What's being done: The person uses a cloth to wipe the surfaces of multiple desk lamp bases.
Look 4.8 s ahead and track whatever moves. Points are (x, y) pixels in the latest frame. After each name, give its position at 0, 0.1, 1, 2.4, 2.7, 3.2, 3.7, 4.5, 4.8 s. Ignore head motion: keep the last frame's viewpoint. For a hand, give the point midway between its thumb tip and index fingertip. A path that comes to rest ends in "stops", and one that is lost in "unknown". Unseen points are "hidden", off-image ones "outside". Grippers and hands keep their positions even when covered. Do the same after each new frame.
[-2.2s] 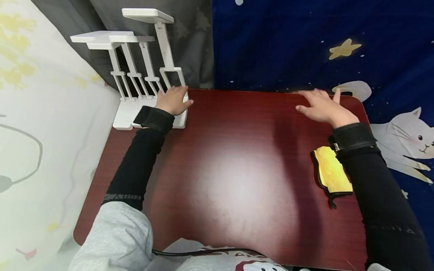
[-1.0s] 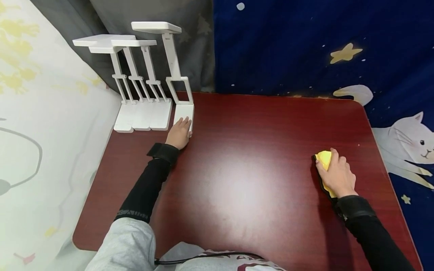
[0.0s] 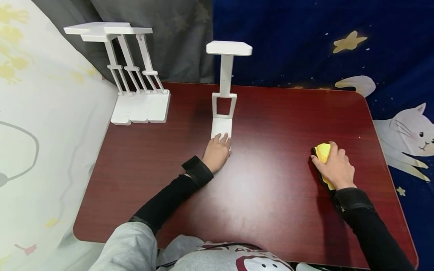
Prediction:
white folding desk lamp with wide frame arm: (224, 95) (230, 96) (240, 96) hidden hidden (240, 96) (240, 96) (240, 96) hidden
yellow cloth with black edging: (325, 163) (325, 164) (275, 137) (253, 158) (242, 131) (238, 129) (241, 146) (240, 130) (240, 130)
right hand: (326, 149) (326, 149) (275, 131) (246, 154) (239, 127) (238, 128) (242, 146) (241, 127) (241, 130)

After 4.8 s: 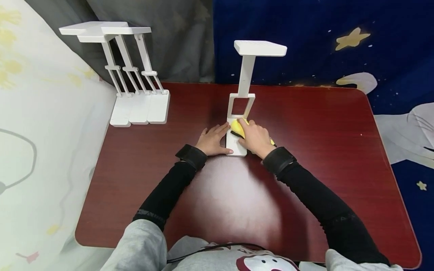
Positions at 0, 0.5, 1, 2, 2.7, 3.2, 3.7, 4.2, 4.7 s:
yellow cloth with black edging: (242, 130) (245, 141) (253, 155) (240, 130) (247, 151) (263, 129) (255, 126) (255, 130) (259, 146)
right hand: (243, 130) (245, 140) (251, 155) (240, 132) (246, 154) (260, 128) (258, 124) (257, 131) (258, 146)

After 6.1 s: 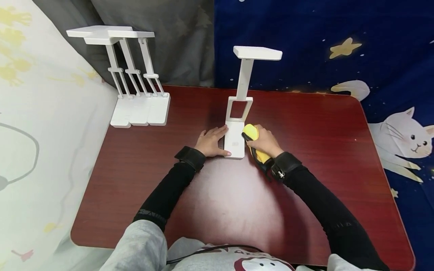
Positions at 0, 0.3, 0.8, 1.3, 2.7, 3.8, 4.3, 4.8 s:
yellow cloth with black edging: (256, 142) (256, 150) (255, 172) (233, 165) (232, 165) (258, 134) (240, 131) (244, 152)
right hand: (254, 135) (254, 144) (248, 170) (229, 164) (230, 168) (259, 136) (242, 132) (246, 153)

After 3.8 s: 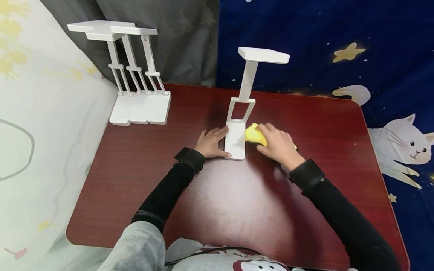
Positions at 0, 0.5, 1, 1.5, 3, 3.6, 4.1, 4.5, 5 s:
white folding desk lamp with wide frame arm: (243, 100) (243, 100) (243, 100) (243, 100) hidden (247, 99) (278, 89) (300, 82) (302, 81)
yellow cloth with black edging: (260, 136) (241, 132) (244, 153) (251, 154) (243, 156) (257, 177) (277, 182) (287, 185) (285, 184)
right hand: (261, 138) (243, 133) (246, 154) (249, 154) (242, 157) (254, 177) (273, 181) (284, 183) (283, 183)

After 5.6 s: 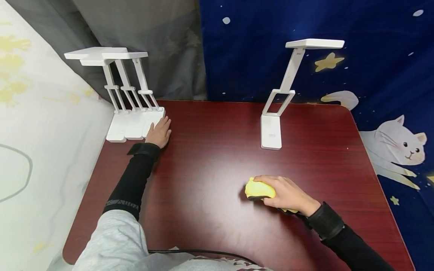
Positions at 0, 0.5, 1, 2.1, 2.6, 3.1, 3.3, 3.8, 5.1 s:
white folding desk lamp with narrow arm: (145, 92) (145, 92) (161, 100) (232, 128) (235, 129) (233, 128) (233, 127) hidden (232, 127)
yellow cloth with black edging: (264, 191) (265, 190) (260, 192) (264, 195) (254, 159) (240, 152) (242, 158) (247, 181) (231, 167)
left hand: (174, 125) (167, 126) (181, 134) (244, 166) (226, 156) stops
right hand: (263, 191) (263, 190) (258, 192) (261, 195) (252, 159) (242, 153) (243, 158) (246, 179) (232, 168)

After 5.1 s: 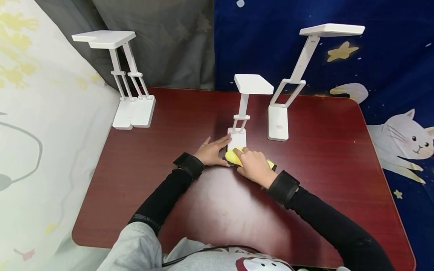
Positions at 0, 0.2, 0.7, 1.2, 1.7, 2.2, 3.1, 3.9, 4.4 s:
yellow cloth with black edging: (239, 158) (241, 164) (250, 144) (247, 148) (251, 166) (253, 155) (246, 168) (256, 137) (258, 154)
right hand: (239, 159) (241, 165) (248, 146) (249, 147) (251, 166) (250, 157) (246, 168) (260, 139) (259, 154)

